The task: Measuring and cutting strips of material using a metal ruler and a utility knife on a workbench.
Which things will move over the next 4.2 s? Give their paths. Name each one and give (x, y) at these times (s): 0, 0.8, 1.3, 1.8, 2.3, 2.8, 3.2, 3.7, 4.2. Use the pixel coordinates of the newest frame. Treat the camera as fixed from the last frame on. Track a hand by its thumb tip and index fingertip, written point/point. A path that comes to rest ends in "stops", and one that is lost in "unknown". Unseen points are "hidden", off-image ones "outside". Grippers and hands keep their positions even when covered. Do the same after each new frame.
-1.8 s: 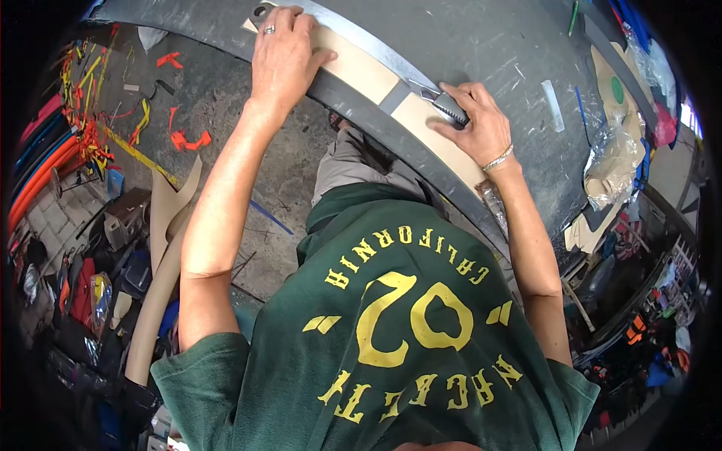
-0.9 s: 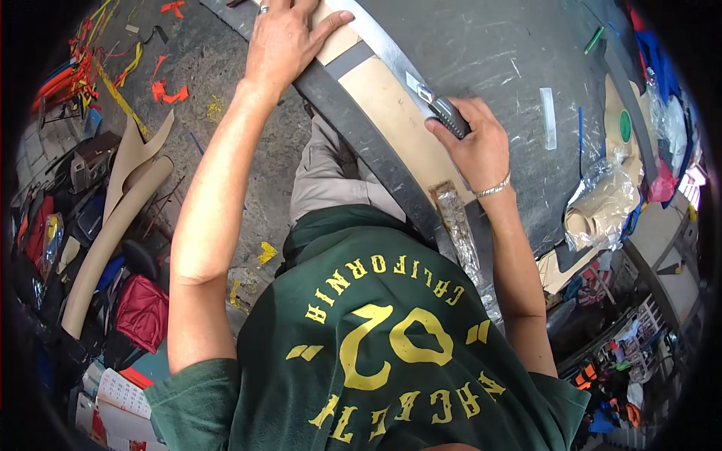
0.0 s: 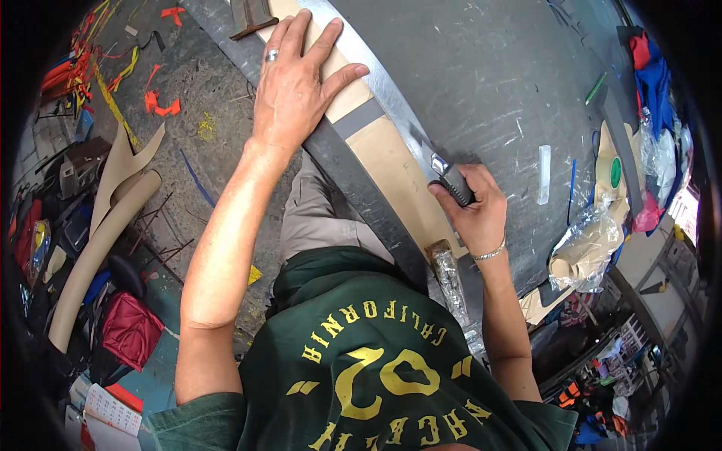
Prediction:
utility knife with dark ribbed handle: (451, 180) (452, 181) (451, 183) (448, 175) (446, 280) (464, 271) (496, 223) (405, 129) (404, 131)
long metal ruler: (373, 74) (375, 75) (374, 73) (380, 82) (391, 104) (396, 108) (389, 93) (390, 80) (393, 82)
plastic-wrapped metal bar weight: (450, 283) (450, 283) (450, 283) (450, 283) (445, 265) (465, 261) (461, 286) stops
right hand: (438, 189)/(458, 170) (439, 189)/(460, 174) (439, 190)/(460, 174) (437, 184)/(459, 167) (435, 286)/(460, 269) (454, 275)/(478, 261) (491, 238)/(503, 211) (419, 148)/(407, 111) (417, 148)/(403, 111)

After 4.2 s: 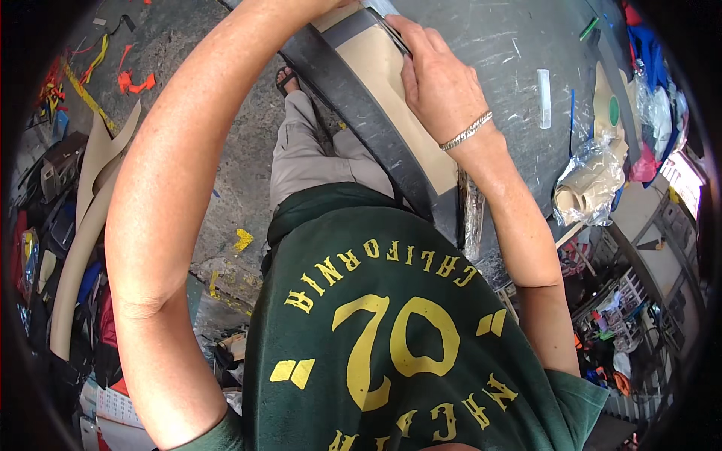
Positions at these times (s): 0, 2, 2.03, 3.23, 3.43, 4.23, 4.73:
long metal ruler: (380, 7) (381, 12) (380, 13) (389, 17) (388, 16) (391, 19) hidden
left hand: outside outside outside (367, 1)/outside outside outside outside

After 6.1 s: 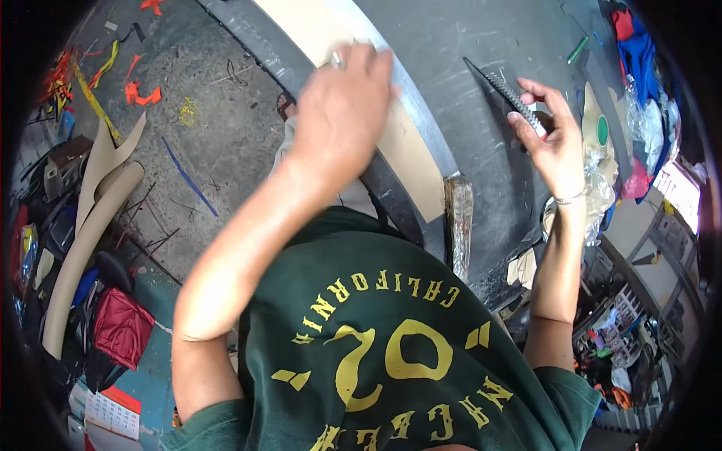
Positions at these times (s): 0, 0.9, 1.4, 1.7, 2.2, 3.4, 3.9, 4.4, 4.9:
utility knife with dark ribbed handle: (514, 103) (344, 13) (350, 30) (345, 35) (352, 34) (358, 33) (358, 35) (358, 37) (365, 48)
left hand: (395, 87)/(379, 56) (421, 123)/(398, 77) (421, 124)/(399, 77) (416, 125)/(392, 78) unknown
right hand: (519, 118)/(522, 81) outside outside outside/(297, 2) outside outside outside outside outside

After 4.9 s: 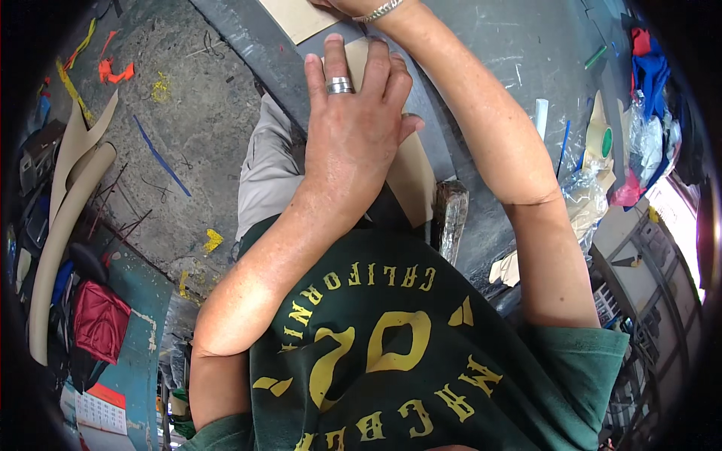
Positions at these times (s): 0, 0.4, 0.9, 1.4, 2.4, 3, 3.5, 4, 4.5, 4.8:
utility knife with dark ribbed handle: (360, 21) (359, 17) (360, 17) (354, 12) (580, 190) (467, 185) (387, 218) (405, 134) (394, 66) (395, 62)
small gray strip of material: (322, 39) (322, 39) (322, 39) (322, 39) (331, 28) (355, 36) (366, 24) (359, 34) stops
left hand: (419, 118)/(400, 55) (419, 119)/(401, 59) (418, 120)/(401, 61) (417, 117)/(399, 59) (298, 37)/(331, 11) (318, 41)/(332, 30) (359, 25)/(366, 6) (325, 46)/(349, 40) (313, 56)/(341, 47) (320, 57)/(349, 47)
right hand: outside outside outside outside (606, 194)/(618, 157) (466, 233)/(459, 193) (371, 248)/(386, 201) (389, 133)/(422, 116) (403, 88)/(401, 47) (405, 86)/(402, 42)

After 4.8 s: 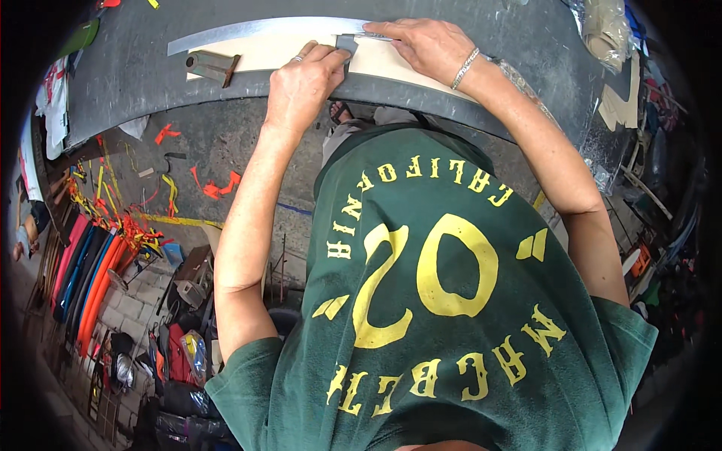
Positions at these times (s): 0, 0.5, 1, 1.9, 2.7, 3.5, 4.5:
utility knife with dark ribbed handle: (380, 36) (383, 38) (397, 39) (406, 57) (454, 67) (451, 66) (460, 71)
small gray strip of material: (346, 45) (347, 45) (342, 51) (356, 50) (437, 47) stops
left hand: (345, 69)/(351, 52) (344, 69)/(346, 56) (336, 64)/(336, 54) (361, 63)/(366, 44) (433, 58)/(441, 46) (435, 50)/(444, 43) (438, 56)/(442, 45)
right hand: (401, 41)/(369, 24) (405, 42)/(375, 24) (407, 44)/(380, 27) (412, 75)/(413, 37) (456, 85)/(463, 58) (447, 90)/(464, 66) (456, 86)/(472, 63)

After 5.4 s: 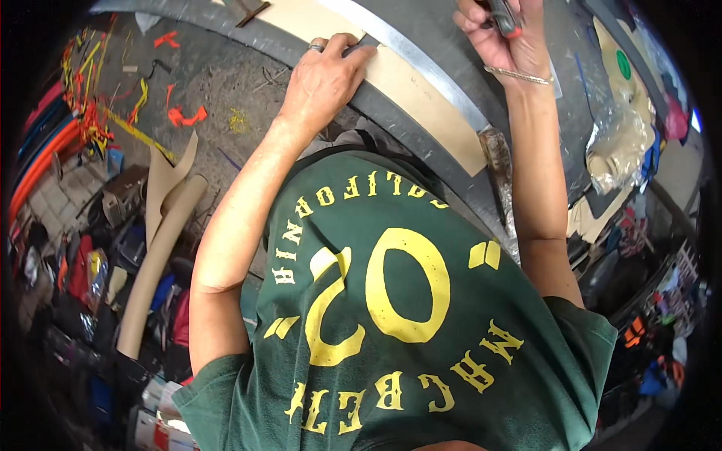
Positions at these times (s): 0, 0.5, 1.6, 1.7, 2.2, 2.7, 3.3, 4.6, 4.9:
utility knife with dark ribbed handle: (501, 14) outside (364, 27) (364, 28) (363, 32) (373, 39) (366, 31) outside (401, 30)
small gray strip of material: (362, 45) (365, 45) (364, 47) (364, 47) (362, 48) (365, 48) (363, 43) (347, 28) (355, 25)
left hand: (363, 64)/(373, 50) (366, 66)/(373, 48) (364, 67)/(374, 50) (363, 67)/(373, 50) (369, 66)/(373, 48) (362, 72)/(374, 51) (356, 66)/(367, 46) (339, 38)/(341, 28) (345, 40)/(347, 30)
right hand: (569, 33)/outside (416, 2)/outside outside outside outside/(301, 7) outside/(300, 3) outside outside outside

